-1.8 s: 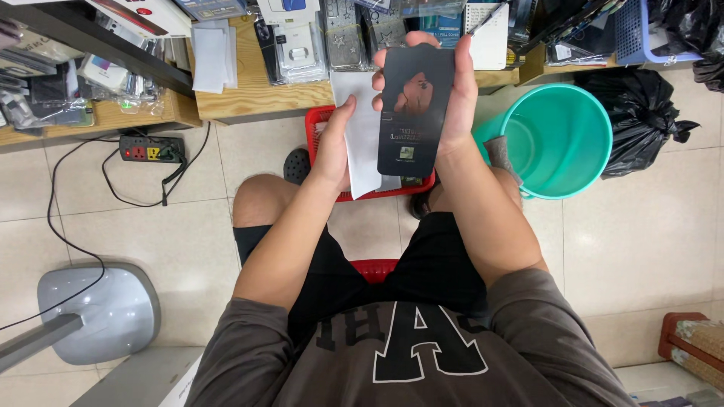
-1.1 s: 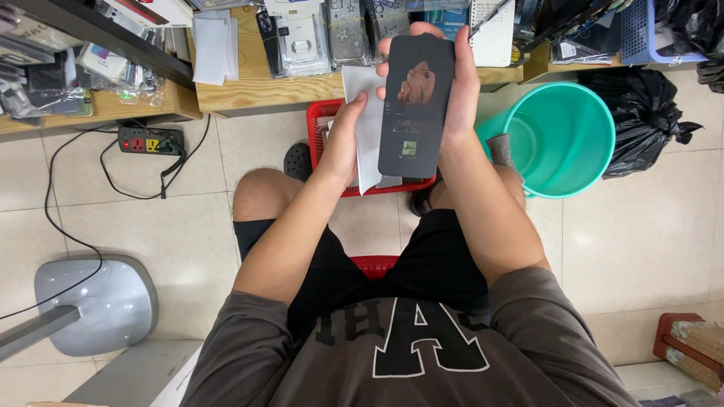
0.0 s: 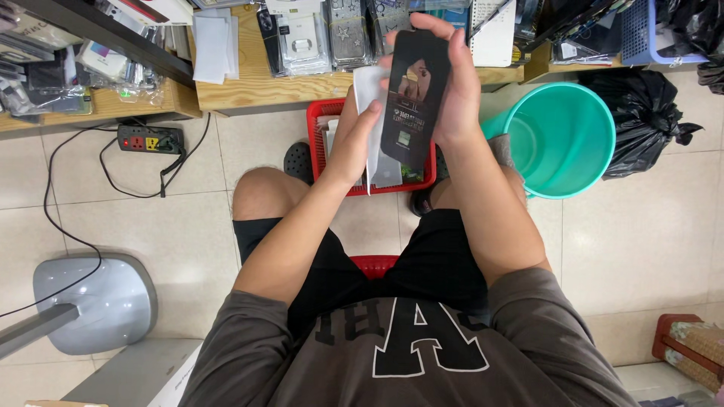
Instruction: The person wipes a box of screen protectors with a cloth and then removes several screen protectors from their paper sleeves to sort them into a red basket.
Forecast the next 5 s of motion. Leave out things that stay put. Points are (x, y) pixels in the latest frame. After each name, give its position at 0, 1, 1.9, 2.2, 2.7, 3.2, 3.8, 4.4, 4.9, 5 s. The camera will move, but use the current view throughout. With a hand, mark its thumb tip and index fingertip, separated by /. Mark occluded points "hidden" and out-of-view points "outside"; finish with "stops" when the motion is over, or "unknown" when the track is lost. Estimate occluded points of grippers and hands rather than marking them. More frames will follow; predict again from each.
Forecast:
black gorilla-print screen protector: (414, 99) (365, 99) (340, 89) (368, 105) (305, 75) (363, 107) (351, 106) (375, 124) (368, 116) (366, 114)
white paper sleeve: (369, 124) (356, 138) (338, 133) (354, 138) (306, 115) (348, 136) (340, 140) (359, 145) (355, 142) (353, 141)
left hand: (376, 100)/(381, 73) (326, 82)/(391, 93) (299, 74)/(363, 61) (337, 90)/(378, 79) (261, 63)/(328, 49) (340, 93)/(380, 88) (315, 86)/(361, 77) (350, 106)/(388, 95) (335, 99)/(372, 86) (331, 96)/(385, 97)
right hand: (459, 36)/(414, 23) (405, 95)/(374, 46) (383, 117)/(375, 53) (374, 119)/(374, 43) (320, 207)/(292, 161) (362, 133)/(365, 57) (348, 168)/(322, 115) (381, 134)/(368, 60) (381, 126)/(374, 49) (396, 108)/(388, 34)

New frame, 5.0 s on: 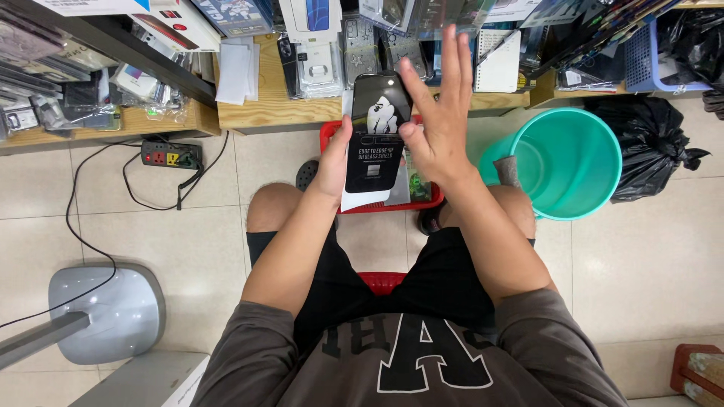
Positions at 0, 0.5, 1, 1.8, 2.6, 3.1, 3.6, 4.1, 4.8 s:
black gorilla-print screen protector: (379, 133) (394, 111) (472, 77) (460, 77) (417, 92) (378, 146) (358, 123) (363, 96) (354, 175)
white paper sleeve: (366, 158) (383, 122) (373, 112) (377, 116) (386, 156) (378, 150) (357, 123) (362, 95) (354, 174)
left hand: (348, 116)/(397, 118) (389, 128)/(399, 97) (376, 117)/(376, 108) (372, 118)/(376, 119) (403, 137)/(404, 135) (386, 122)/(385, 120) (352, 93)/(351, 95) (310, 80)/(309, 65) (311, 80)/(314, 73)
right hand: (407, 127)/(402, 62) (394, 107)/(415, 64) (537, 54)/(513, 31) (522, 54)/(505, 38) (464, 62)/(458, 32) (418, 98)/(393, 98) (376, 129)/(372, 124) (388, 109)/(388, 116) (368, 184)/(373, 173)

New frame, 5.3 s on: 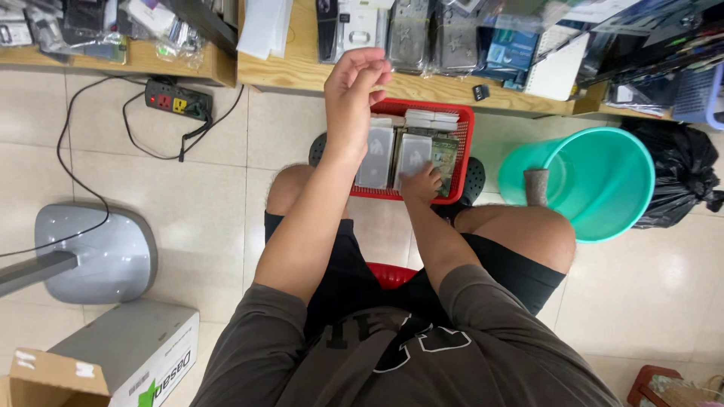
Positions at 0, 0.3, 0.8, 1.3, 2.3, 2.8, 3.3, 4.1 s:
black gorilla-print screen protector: (413, 162) (416, 166) (417, 110) (442, 115) (442, 123) (437, 113) (433, 109) (485, 155)
white paper sleeve: (413, 162) (417, 167) (418, 115) (449, 129) (450, 148) (444, 139) (440, 142) (483, 207)
left hand: (378, 66)/(384, 56) (390, 70)/(396, 59) (382, 61)/(372, 41) (438, 80)/(429, 77) (391, 77)/(469, 74) (382, 68)/(462, 67) (378, 70)/(459, 69) (419, 119)/(487, 133)
right hand: (400, 173)/(430, 164) (406, 173)/(433, 167) (414, 104)/(418, 93) (428, 140)/(432, 126) (411, 162)/(408, 151) (409, 172)/(412, 169) (409, 169)/(414, 165) (541, 124)/(522, 80)

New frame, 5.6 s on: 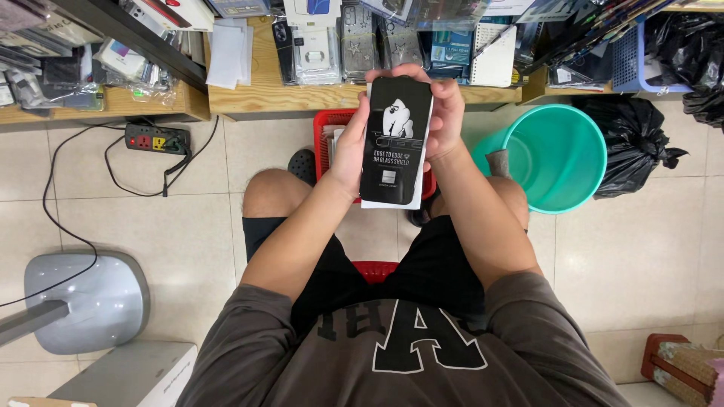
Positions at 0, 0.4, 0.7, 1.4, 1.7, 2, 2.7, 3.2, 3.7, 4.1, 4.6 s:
black gorilla-print screen protector: (395, 140) (387, 132) (362, 110) (371, 113) (375, 119) (350, 105) (355, 106) (379, 123) (315, 83) (373, 115) (329, 89)
white paper sleeve: (398, 149) (390, 132) (365, 106) (372, 108) (373, 116) (353, 96) (358, 99) (377, 117) (313, 78) (366, 107) (321, 81)
left hand: (361, 97)/(422, 107) (358, 91)/(414, 92) (327, 74)/(389, 69) (339, 74)/(395, 72) (344, 79)/(397, 83) (314, 65)/(371, 63) (315, 71)/(383, 73) (353, 85)/(396, 81) (267, 52)/(327, 37) (345, 81)/(382, 67) (283, 59)/(340, 44)
right hand: (432, 85)/(398, 73) (436, 65)/(417, 46) (456, 66)/(463, 99) (427, 96)/(408, 53) (408, 103)/(389, 55) (372, 139)/(347, 104) (380, 144)/(355, 125) (403, 121)/(384, 73) (349, 168)/(325, 150) (383, 121)/(390, 56) (333, 194)/(315, 143)

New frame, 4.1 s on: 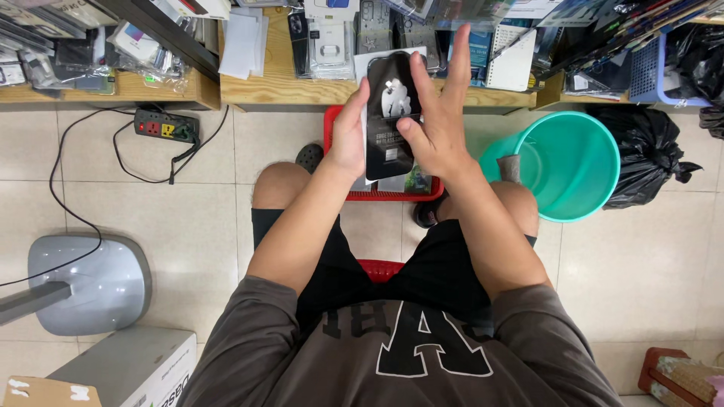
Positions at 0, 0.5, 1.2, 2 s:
black gorilla-print screen protector: (393, 115) (350, 87) (332, 80) (392, 125)
white paper sleeve: (386, 107) (343, 79) (326, 76) (387, 117)
left hand: (367, 80)/(405, 68) (306, 55)/(363, 42) (283, 57)/(341, 31) (364, 89)/(410, 88)
right hand: (403, 123)/(415, 57) (347, 193)/(333, 141) (337, 197)/(324, 148) (408, 143)/(401, 82)

